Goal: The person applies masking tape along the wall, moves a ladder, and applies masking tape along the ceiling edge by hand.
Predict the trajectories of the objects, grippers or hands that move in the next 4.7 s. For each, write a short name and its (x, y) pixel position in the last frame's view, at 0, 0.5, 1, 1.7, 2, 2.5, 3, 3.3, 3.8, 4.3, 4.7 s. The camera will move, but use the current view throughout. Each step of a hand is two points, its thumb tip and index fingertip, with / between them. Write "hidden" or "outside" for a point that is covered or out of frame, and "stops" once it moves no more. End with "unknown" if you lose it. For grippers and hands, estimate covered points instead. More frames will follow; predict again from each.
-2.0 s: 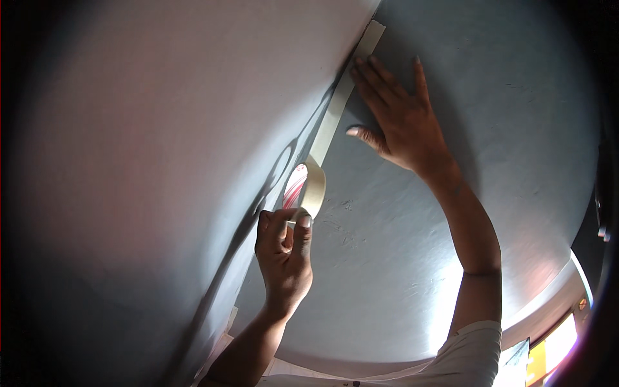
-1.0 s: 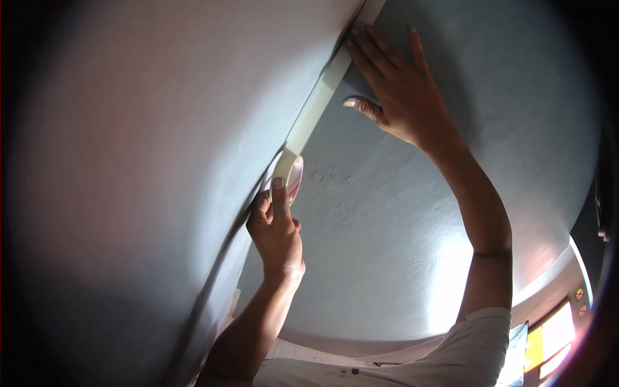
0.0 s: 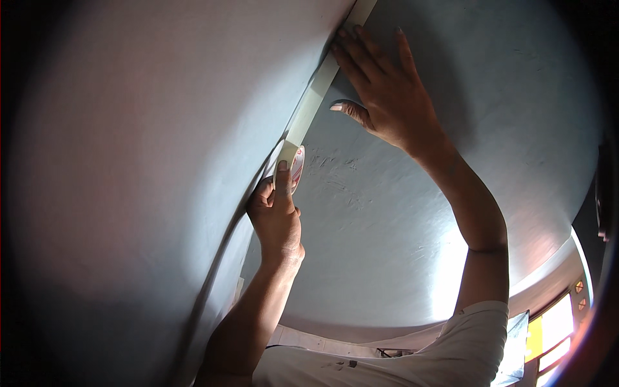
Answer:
roll of cream masking tape: (289, 166) (304, 148) (307, 141) (318, 127) (318, 126) (315, 131) (306, 131) (304, 132) (316, 134) (313, 140) (315, 144)
left hand: (286, 164)/(293, 176) (301, 150)/(305, 163) (305, 137)/(315, 157) (312, 133)/(321, 153) (312, 131)/(320, 143) (307, 139)/(316, 150) (306, 153)/(306, 153) (303, 145)/(307, 148) (310, 146)/(312, 149) (316, 142)/(313, 146) (319, 142)/(310, 141)

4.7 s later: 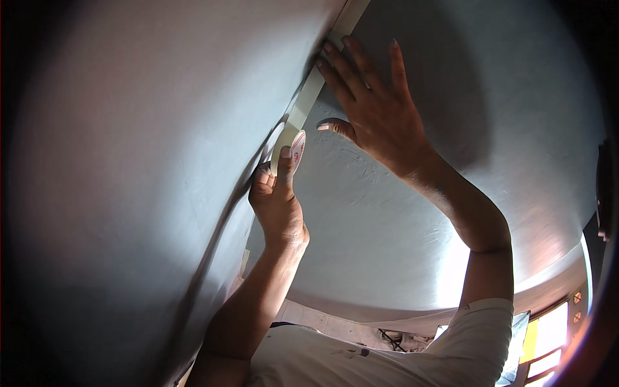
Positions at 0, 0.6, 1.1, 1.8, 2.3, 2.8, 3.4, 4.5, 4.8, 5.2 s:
roll of cream masking tape: (288, 150) (295, 152) (293, 151) (290, 163) (292, 173) (288, 179) (274, 191) (258, 198) stops
left hand: (288, 151)/(286, 142) (297, 149)/(297, 146) (294, 149)/(295, 146) (292, 157)/(295, 154) (289, 181)/(297, 186) (285, 186)/(289, 195) (268, 198)/(277, 194) (251, 212)/(262, 198) (251, 216)/(263, 198) (251, 216)/(263, 204)
right hand: (324, 127)/(321, 66) (323, 139)/(320, 87) (328, 124)/(331, 70) (320, 150)/(316, 100) (323, 149)/(331, 92) (311, 179)/(312, 122) (298, 166)/(308, 97) (284, 194)/(277, 133) (282, 198)/(272, 144) (288, 152)/(293, 73)

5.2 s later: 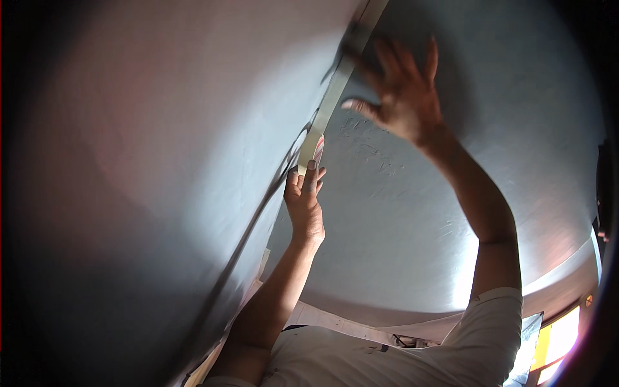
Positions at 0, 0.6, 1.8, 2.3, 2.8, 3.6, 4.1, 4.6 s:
roll of cream masking tape: (311, 153) (310, 150) (308, 150) (307, 152) (312, 157) (305, 167) (307, 162) (303, 174)
left hand: (311, 164)/(313, 163) (299, 170)/(306, 159) (305, 155)/(310, 152) (301, 159)/(307, 155) (308, 171)/(311, 158) (302, 170)/(305, 167) (300, 161)/(309, 165) (301, 181)/(305, 173)
right hand: (345, 108)/(348, 56) (317, 166)/(323, 119) (325, 171)/(324, 127) (326, 165)/(326, 114) (331, 153)/(331, 103) (326, 161)/(326, 115) (328, 165)/(321, 121) (327, 163)/(330, 115)

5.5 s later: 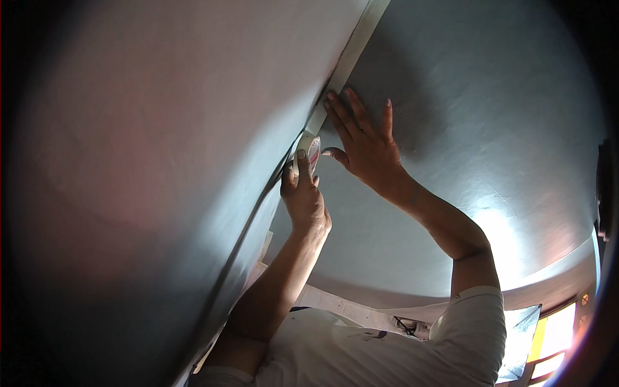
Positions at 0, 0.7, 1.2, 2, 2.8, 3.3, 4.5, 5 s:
roll of cream masking tape: (308, 153) (306, 156) (310, 162) (310, 166) (306, 163) stops
left hand: (299, 153)/(303, 152) (301, 154)/(305, 153) (306, 156)/(309, 157) (300, 166)/(307, 167) (298, 166)/(308, 176) (302, 169)/(306, 173) (300, 166)/(299, 159) (302, 161)/(300, 161)
right hand: (326, 154)/(327, 108) (327, 132)/(338, 79) (323, 154)/(329, 103) (317, 163)/(327, 116) (314, 174)/(316, 128) (313, 171)/(315, 127) (311, 169)/(313, 133) (313, 176)/(313, 138)

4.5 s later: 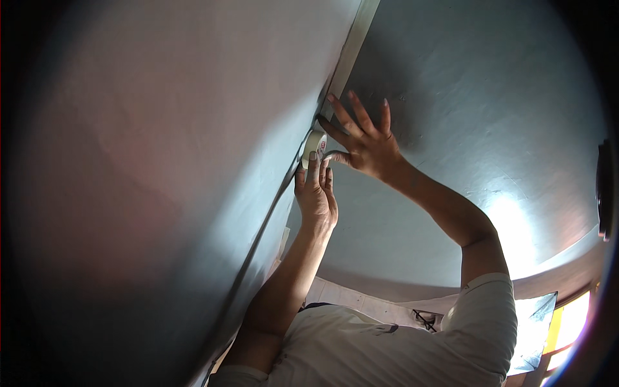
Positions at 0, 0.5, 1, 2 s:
roll of cream masking tape: (314, 149) (315, 150) (313, 162) (311, 155)
right hand: (325, 159)/(324, 122) (327, 166)/(325, 126) (326, 173)/(324, 133) (324, 161)/(321, 121)

